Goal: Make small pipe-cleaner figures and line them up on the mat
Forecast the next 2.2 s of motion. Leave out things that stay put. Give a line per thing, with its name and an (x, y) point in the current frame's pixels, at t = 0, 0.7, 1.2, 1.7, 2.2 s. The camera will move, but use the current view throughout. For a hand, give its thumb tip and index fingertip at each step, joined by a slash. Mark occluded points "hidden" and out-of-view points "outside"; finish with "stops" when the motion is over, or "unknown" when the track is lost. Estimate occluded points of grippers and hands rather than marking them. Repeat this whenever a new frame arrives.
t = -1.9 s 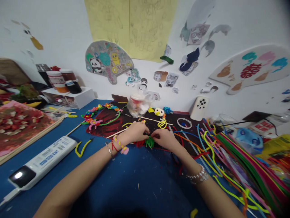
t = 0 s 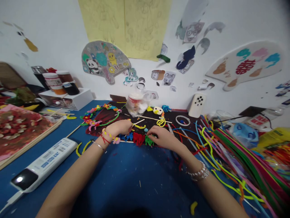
right hand: (150, 136)/(148, 137) (146, 131)/(142, 132) (131, 128)/(130, 128) (132, 122)/(133, 122) (128, 134)/(129, 133)

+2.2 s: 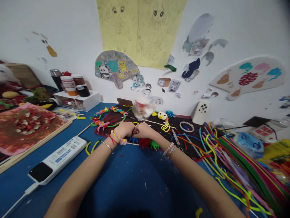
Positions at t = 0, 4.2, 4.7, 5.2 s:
long blue pipe cleaner: hidden hidden (219, 111) (233, 148)
right hand: (134, 137)/(135, 135) (211, 128)/(211, 126) (225, 97)/(220, 98) (230, 127)/(221, 128)

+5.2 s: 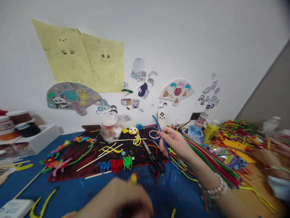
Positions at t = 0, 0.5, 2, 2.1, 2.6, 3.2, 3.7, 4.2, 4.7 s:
long blue pipe cleaner: (166, 147) (141, 164) (130, 185) (132, 187) (139, 180) (140, 181) (136, 166) (131, 152) (131, 150)
right hand: (160, 133)/(159, 134) (137, 159)/(136, 158) (147, 147)/(141, 145) (147, 151)/(142, 144) (138, 159)/(141, 163) (139, 161)/(143, 163) (140, 167)/(139, 168) (143, 163)/(141, 163) (146, 160)/(145, 160)

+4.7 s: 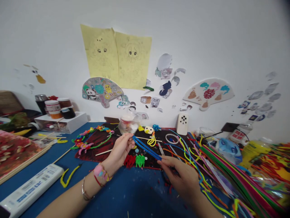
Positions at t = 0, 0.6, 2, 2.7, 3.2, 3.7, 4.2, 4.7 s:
right hand: (162, 164)/(161, 164) (162, 161)/(157, 158) (164, 158)/(158, 154) (164, 162)/(157, 158) (165, 161)/(161, 164) (163, 155)/(160, 153) (162, 153)/(159, 147) (160, 154)/(159, 153)

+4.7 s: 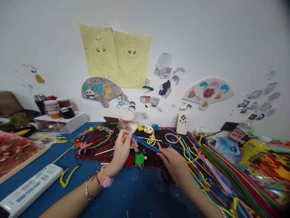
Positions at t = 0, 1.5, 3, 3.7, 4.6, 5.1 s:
long blue pipe cleaner: (146, 145) (151, 160) (140, 140) (134, 132) stops
black-handled scissors: (164, 166) (164, 166) (169, 144) (154, 155) (149, 163) (149, 163)
left hand: (132, 134)/(131, 136) (150, 161)/(149, 169) (142, 143)/(141, 142) (136, 135)/(136, 135) (136, 136)/(138, 136) (136, 136)/(138, 139)
right hand: (159, 154)/(159, 152) (155, 161)/(154, 161) (169, 153)/(168, 156) (167, 179)/(155, 175) (161, 209)/(148, 191) (161, 209)/(149, 189)

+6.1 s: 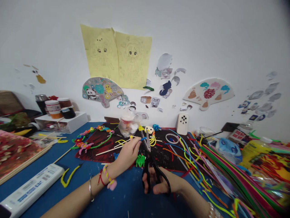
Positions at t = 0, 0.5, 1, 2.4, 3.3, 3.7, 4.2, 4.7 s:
long blue pipe cleaner: (142, 140) (145, 144) (141, 143) (154, 156) (161, 178) (162, 168) (160, 169) (155, 177)
black-handled scissors: (150, 160) (152, 158) (150, 155) (165, 152) stops
left hand: (141, 143)/(144, 143) (143, 148)/(142, 152) (138, 144)/(137, 146) (155, 158)/(154, 165) (153, 178)/(151, 189) (155, 176)/(155, 172) (150, 163)/(151, 163) (149, 162)/(149, 163)
right hand: (155, 195)/(147, 182) (160, 172)/(151, 177) (156, 163)/(151, 176) (165, 157)/(165, 157) (169, 165)/(169, 169) (178, 159)/(178, 160) (175, 161)/(175, 163) (164, 170)/(165, 173)

